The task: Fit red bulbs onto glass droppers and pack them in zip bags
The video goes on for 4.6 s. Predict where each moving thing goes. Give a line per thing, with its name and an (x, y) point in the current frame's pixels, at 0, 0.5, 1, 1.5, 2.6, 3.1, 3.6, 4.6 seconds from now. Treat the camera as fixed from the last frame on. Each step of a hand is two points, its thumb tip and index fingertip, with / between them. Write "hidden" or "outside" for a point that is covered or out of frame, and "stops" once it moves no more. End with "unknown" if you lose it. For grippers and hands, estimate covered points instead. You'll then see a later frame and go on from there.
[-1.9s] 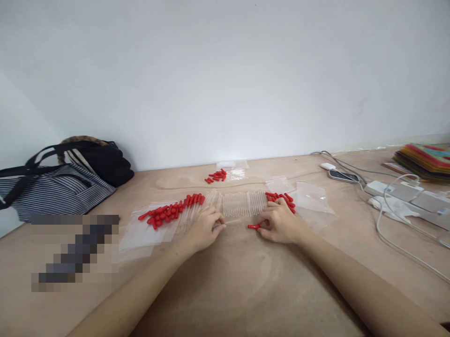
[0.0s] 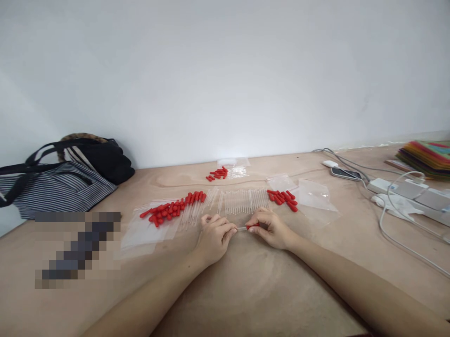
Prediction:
glass dropper tube: (238, 228) (237, 229) (238, 227) (238, 229) (189, 211) hidden hidden hidden
red rubber bulb: (252, 227) (253, 226) (252, 225) (253, 227) (191, 196) hidden hidden hidden
glass dropper tube: hidden hidden hidden hidden hidden hidden (218, 200) (236, 230)
red rubber bulb: hidden hidden hidden hidden hidden hidden (284, 199) (256, 225)
left hand: (234, 229)/(236, 234) (234, 228)/(237, 234) (235, 226)/(238, 231) (236, 229)/(239, 234) (193, 204)/(190, 204) (223, 201)/(217, 203) (220, 199)/(216, 204) (230, 230)/(230, 235)
right hand: (249, 228)/(248, 230) (246, 232)/(247, 232) (243, 233)/(241, 223) (244, 232)/(247, 230) (256, 213)/(255, 211) (265, 209)/(266, 212) (279, 199)/(282, 202) (257, 229)/(257, 224)

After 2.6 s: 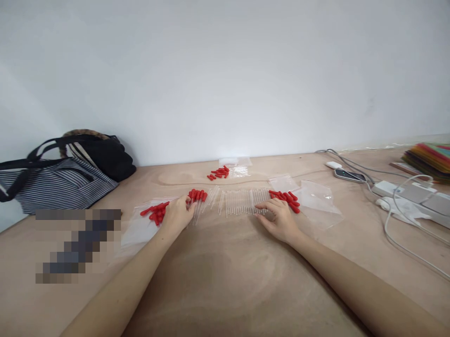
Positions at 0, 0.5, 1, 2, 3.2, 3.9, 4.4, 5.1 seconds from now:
glass dropper tube: hidden hidden (219, 199) (237, 230) (236, 230) (236, 230) (237, 229) (184, 207)
red rubber bulb: hidden hidden (286, 200) (257, 226) (251, 228) (253, 227) (253, 225) (190, 193)
left hand: (194, 203)/(190, 203) (224, 200)/(218, 202) (221, 198)/(217, 204) (231, 230)/(231, 235) (231, 230)/(234, 234) (232, 230)/(236, 234) (234, 229)/(238, 233) (182, 202)/(183, 204)
right hand: (258, 213)/(256, 211) (267, 209)/(267, 213) (281, 200)/(284, 203) (258, 230)/(258, 225) (247, 232)/(248, 235) (245, 232)/(246, 233) (243, 232)/(242, 227) (261, 210)/(261, 204)

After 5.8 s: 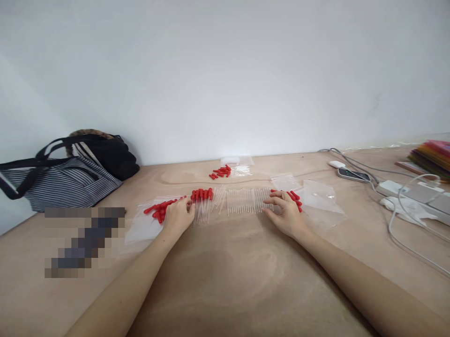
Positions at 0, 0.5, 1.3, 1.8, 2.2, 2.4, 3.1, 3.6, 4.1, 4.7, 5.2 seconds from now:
red rubber bulb: hidden hidden (286, 198) (288, 195) (252, 225) (251, 225) (251, 226) (251, 223) (253, 225) (253, 227) (251, 223)
left hand: (192, 204)/(193, 203) (224, 199)/(220, 201) (228, 226)/(226, 228) (231, 227)/(230, 230) (230, 224)/(234, 228) (231, 225)/(234, 228) (231, 225)/(234, 231) (231, 225)/(234, 230) (232, 226)/(235, 231) stops
right hand: (264, 208)/(264, 204) (274, 205)/(275, 205) (281, 198)/(284, 202) (285, 196)/(284, 198) (252, 228)/(246, 224) (251, 228)/(248, 227) (247, 229)/(246, 229) (247, 225)/(246, 227) (248, 227)/(245, 228) (244, 235)/(241, 223) (247, 230)/(246, 234)

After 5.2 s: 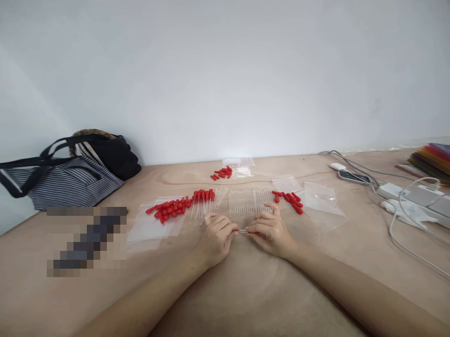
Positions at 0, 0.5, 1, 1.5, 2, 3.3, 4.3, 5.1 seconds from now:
glass dropper tube: (240, 231) (235, 222) (188, 209) hidden hidden hidden hidden hidden
red rubber bulb: (253, 224) (250, 221) (191, 199) (191, 199) hidden hidden hidden hidden
red rubber bulb: hidden hidden hidden hidden (278, 193) (266, 205) (252, 229) hidden
left hand: (235, 229)/(238, 235) (231, 222)/(233, 225) (187, 204)/(188, 202) (191, 204)/(188, 207) (226, 194)/(224, 195) (234, 232)/(233, 235) (235, 230)/(238, 234) (236, 233)/(239, 237)
right hand: (249, 231)/(248, 234) (247, 235)/(246, 221) (256, 220)/(254, 209) (257, 219)/(254, 210) (279, 200)/(279, 204) (270, 208)/(263, 203) (250, 232)/(249, 234) (248, 235)/(249, 237)

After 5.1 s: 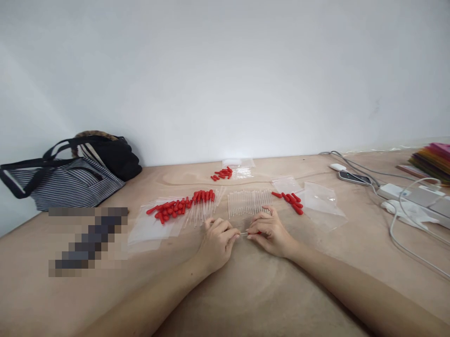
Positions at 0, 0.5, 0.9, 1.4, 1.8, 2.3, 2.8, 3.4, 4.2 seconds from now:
right hand: (248, 235)/(249, 237) (245, 235)/(247, 236) (251, 232)/(245, 229) (249, 234)/(248, 234) (250, 234)/(244, 229) (249, 235)/(242, 225) (246, 240)/(241, 226) (248, 236)/(247, 236) (245, 237)/(247, 234)

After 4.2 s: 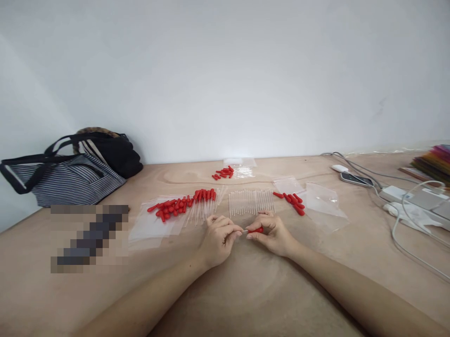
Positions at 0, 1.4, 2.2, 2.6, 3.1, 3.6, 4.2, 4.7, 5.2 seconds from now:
glass dropper tube: (241, 230) (200, 207) hidden hidden hidden hidden hidden hidden hidden
red rubber bulb: (255, 230) (202, 192) hidden hidden hidden hidden hidden hidden hidden
glass dropper tube: hidden hidden hidden (233, 202) (241, 234) (241, 234) (241, 235) stops
red rubber bulb: hidden (278, 194) (278, 194) (279, 194) (279, 193) (257, 233) (256, 233) (256, 237) (255, 237)
left hand: (239, 230)/(243, 234) (204, 201)/(203, 204) (226, 191)/(223, 189) (233, 201)/(231, 202) (237, 235)/(236, 238) (238, 234)/(237, 239) (237, 233)/(238, 238) (239, 233)/(242, 238) (239, 234)/(243, 239)
right hand: (246, 236)/(248, 234) (258, 221)/(253, 212) (290, 201)/(291, 203) (284, 197)/(282, 196) (280, 194)/(280, 194) (259, 235)/(251, 234) (255, 235)/(253, 237) (254, 238)/(252, 240) (253, 241)/(252, 239)

